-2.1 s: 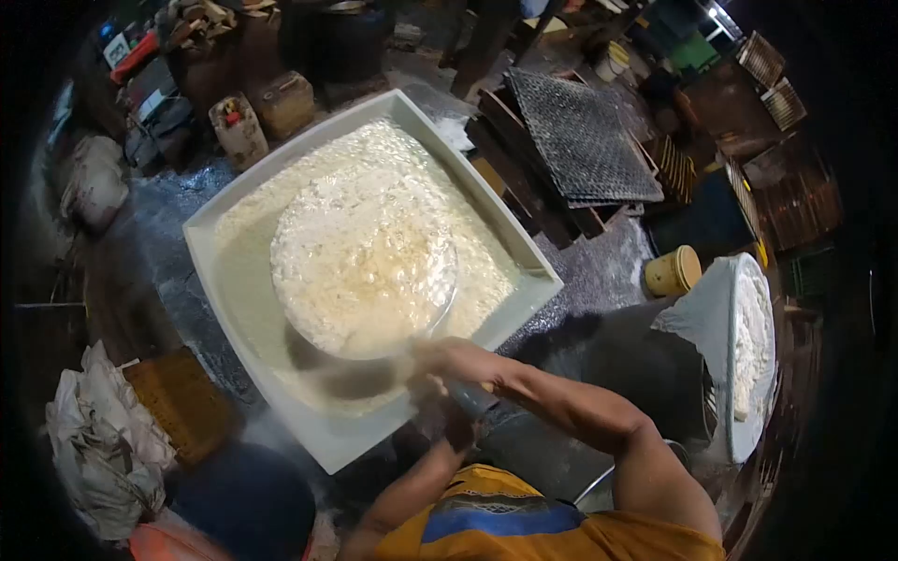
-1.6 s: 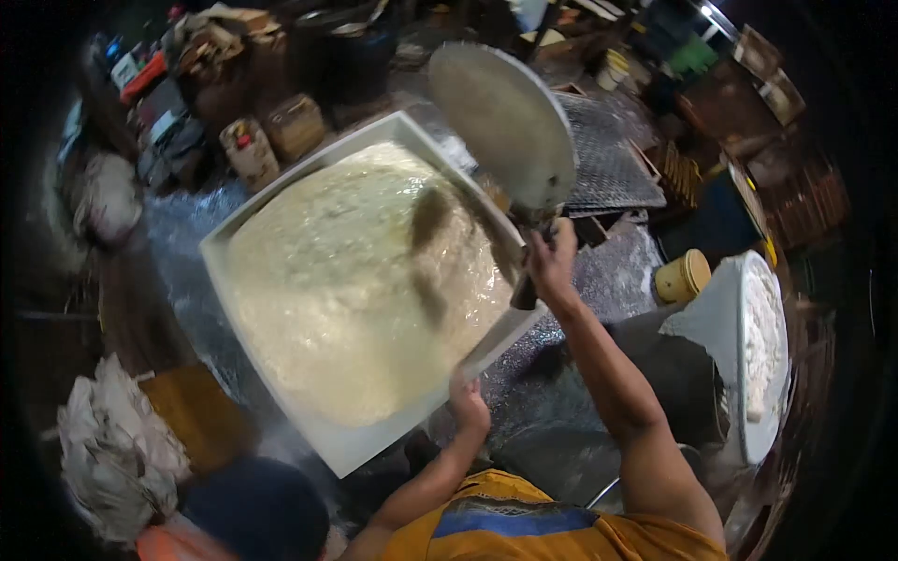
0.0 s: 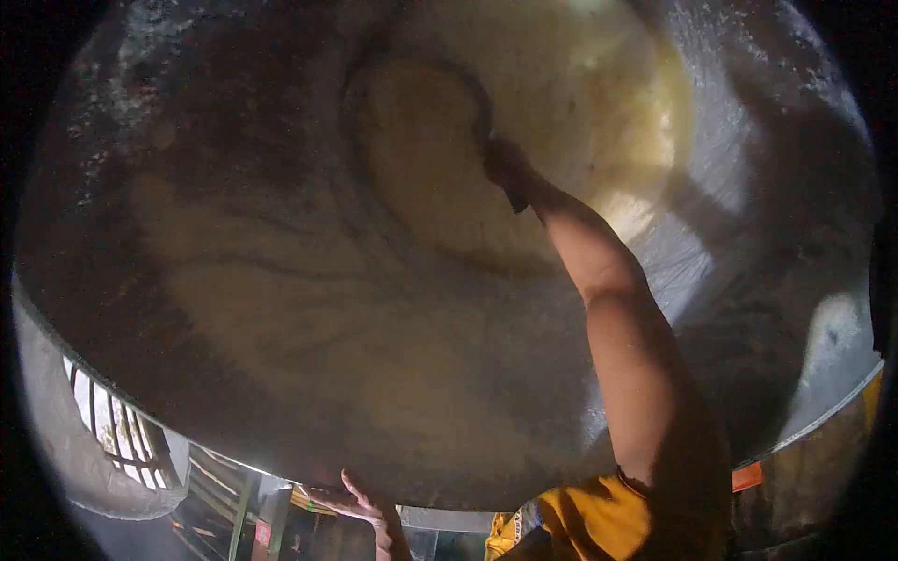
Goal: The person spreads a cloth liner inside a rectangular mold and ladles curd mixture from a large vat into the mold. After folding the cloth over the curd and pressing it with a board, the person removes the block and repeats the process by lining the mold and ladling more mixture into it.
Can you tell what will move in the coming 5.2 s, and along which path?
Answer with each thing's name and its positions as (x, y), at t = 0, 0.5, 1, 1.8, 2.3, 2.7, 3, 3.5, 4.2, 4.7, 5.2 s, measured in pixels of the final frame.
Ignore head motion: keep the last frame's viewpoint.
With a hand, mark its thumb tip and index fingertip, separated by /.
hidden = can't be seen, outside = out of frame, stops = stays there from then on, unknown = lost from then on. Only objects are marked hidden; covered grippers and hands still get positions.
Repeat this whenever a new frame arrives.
large round metal ladle: (424, 129) (475, 234) (527, 376) outside outside outside hidden (752, 70) hidden hidden outside
left hand: (339, 471)/(299, 482) (341, 472)/(298, 478) (335, 498)/(297, 487) (507, 554)/(497, 522) (479, 548)/(475, 531) (473, 549)/(468, 535) outside/(436, 527) unknown
right hand: (487, 159)/(487, 156) (555, 282)/(548, 270) (628, 453)/(628, 439) outside outside outside unknown

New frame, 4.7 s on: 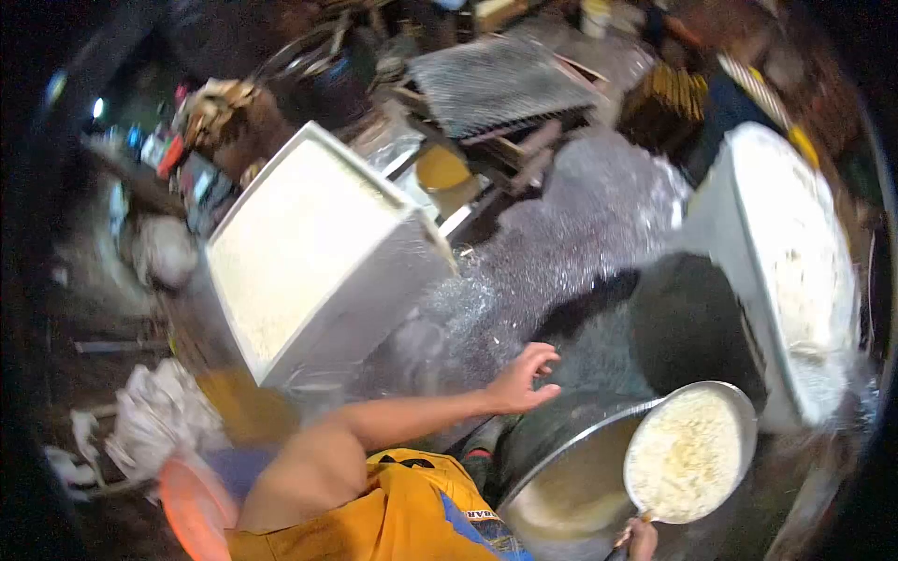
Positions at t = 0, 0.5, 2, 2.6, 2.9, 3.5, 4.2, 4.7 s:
large round metal ladle: (690, 453) (308, 238) (659, 481) (534, 455) (540, 498) (654, 524) (429, 202) (285, 205)
left hand: (555, 389)/(557, 359) (241, 322)/(224, 322) (574, 343)/(593, 317) (640, 401)/(672, 378) (641, 393)/(673, 368) (641, 398)/(669, 375) (268, 308)/(244, 297) (276, 339)/(279, 335)
right hand: (634, 521)/(627, 526) (318, 322)/(324, 327) (647, 439)/(638, 444) (540, 430)/(541, 426) (534, 472)/(530, 472) (606, 519)/(604, 521) (417, 302)/(418, 311) (302, 250)/(302, 255)

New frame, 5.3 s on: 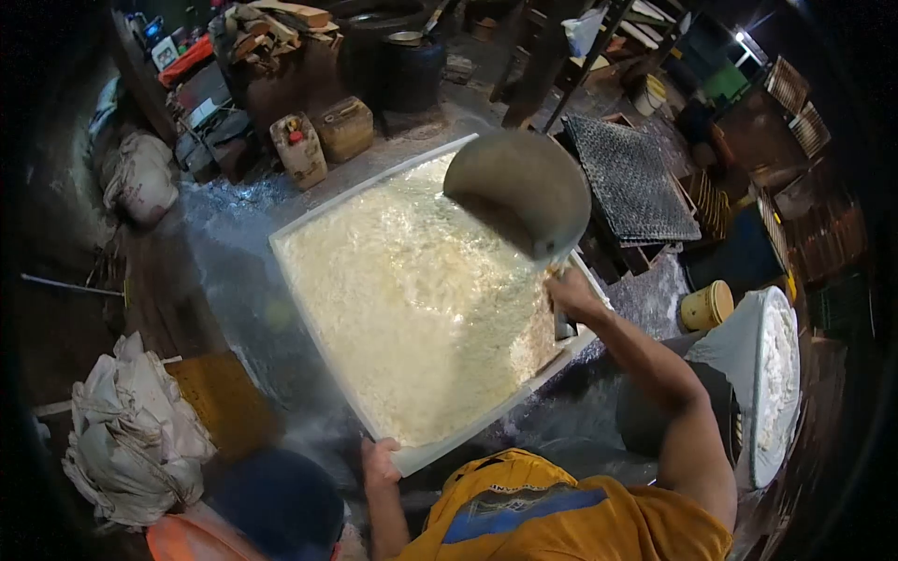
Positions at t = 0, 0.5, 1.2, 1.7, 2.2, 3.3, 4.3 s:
large round metal ladle: (519, 195) (491, 237) (552, 268) (750, 425) (696, 529) outside (590, 493)
left hand: (397, 444)/(389, 420) (398, 442)/(396, 422) (399, 433)/(398, 419) (595, 380)/(595, 346) (624, 316)/(613, 297) (651, 393)/(659, 374) (667, 449)/(680, 439)
right hand: (544, 285)/(548, 287) (526, 331)/(527, 336) (586, 356)/(593, 349) (699, 466)/(702, 466) (649, 539)/(645, 541) (666, 547)/(662, 549) (604, 482)/(604, 479)

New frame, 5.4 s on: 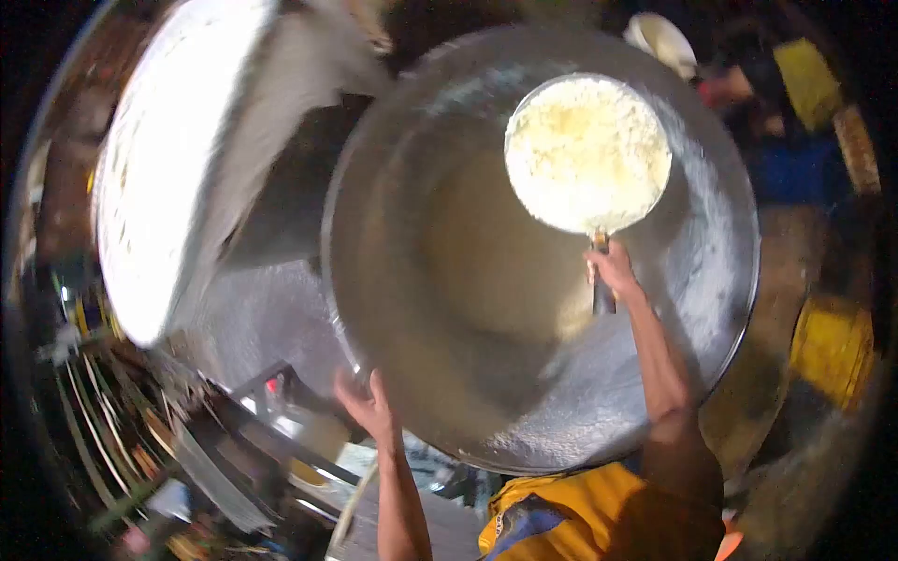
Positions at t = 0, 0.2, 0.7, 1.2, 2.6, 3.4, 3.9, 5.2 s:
large round metal ladle: (588, 156) (560, 208) (641, 308) (600, 483) (61, 343) (736, 48) (726, 55) hidden
white cloth mold liner: (435, 530) (435, 530) (435, 530) (435, 530) (435, 530) (435, 530) (435, 530) (486, 453)
left hand: (373, 378)/(341, 368) (420, 440)/(387, 435) (668, 322)/(636, 337) (781, 162)/(745, 160) (558, 293)/(562, 309) (548, 317)/(537, 278) (605, 355)/(595, 344) (641, 425)/(628, 417)
right hand: (586, 256)/(589, 257) (599, 345)/(603, 341) (763, 316)/(759, 315) (786, 417)/(791, 411) (598, 44)/outside (786, 57)/(783, 43) (761, 29)/(756, 26) (562, 290)/(557, 311)

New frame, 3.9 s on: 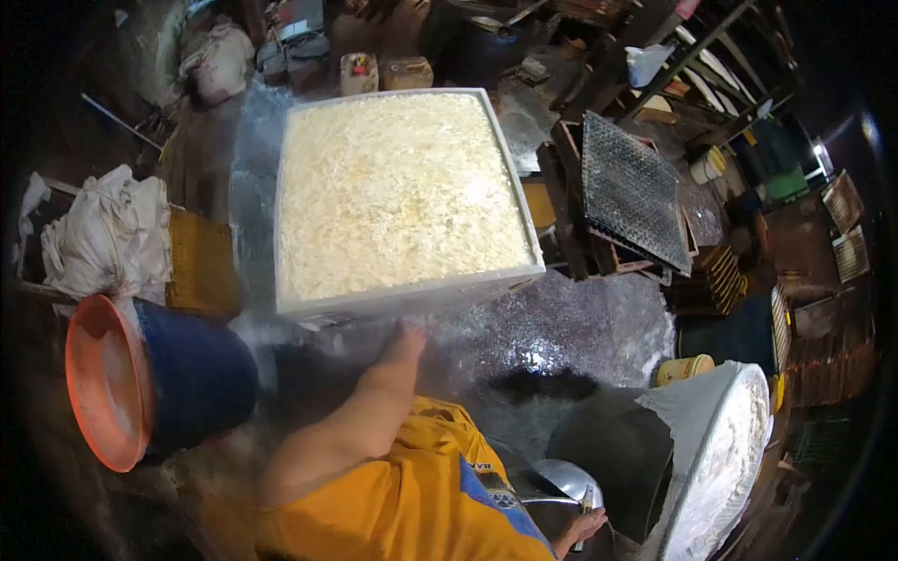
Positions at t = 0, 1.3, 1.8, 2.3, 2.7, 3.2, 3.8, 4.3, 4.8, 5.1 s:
white cloth mold liner: (400, 201) (402, 215) (410, 238) (439, 269) (420, 240) (400, 187) (398, 214) (407, 200) (389, 215) (411, 197)
left hand: (412, 316)/(415, 316) (340, 326)/(351, 319) (263, 340)/(272, 324) (142, 343)/(149, 331) (90, 263)/(91, 244) (186, 134)/(177, 143) (264, 176)/(259, 186) (279, 199)/(301, 203) (498, 186)/(478, 163) (537, 197)/(515, 175)
right hand: (596, 512)/(596, 512) (478, 297)/(463, 293) (557, 343)/(550, 335) (685, 321)/(681, 314) (726, 223)/(739, 206) (606, 106)/(633, 101) (534, 144)/(533, 146) (523, 208)/(508, 214) (488, 228)/(485, 233) (499, 142)/(498, 139)

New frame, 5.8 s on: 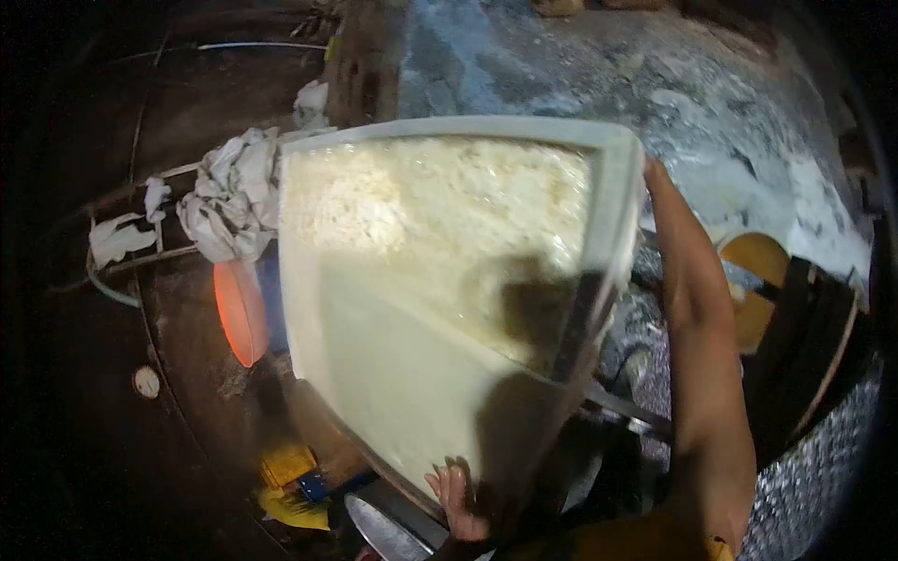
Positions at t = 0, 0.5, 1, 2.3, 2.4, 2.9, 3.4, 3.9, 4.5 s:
white cloth mold liner: (449, 302) (448, 300) (372, 242) (300, 329) (296, 334) (303, 382) (351, 382) (358, 375) (344, 396)
left hand: (489, 485)/(456, 468) (514, 497)/(493, 467) (511, 522)/(487, 500) (187, 189)/(184, 193) (180, 212)/(179, 220) (245, 339)/(240, 337) (268, 338)/(264, 330) (288, 366)/(286, 358) (283, 386)/(284, 384)
right hand: (599, 150)/(597, 149) (612, 73)/(626, 69) unknown

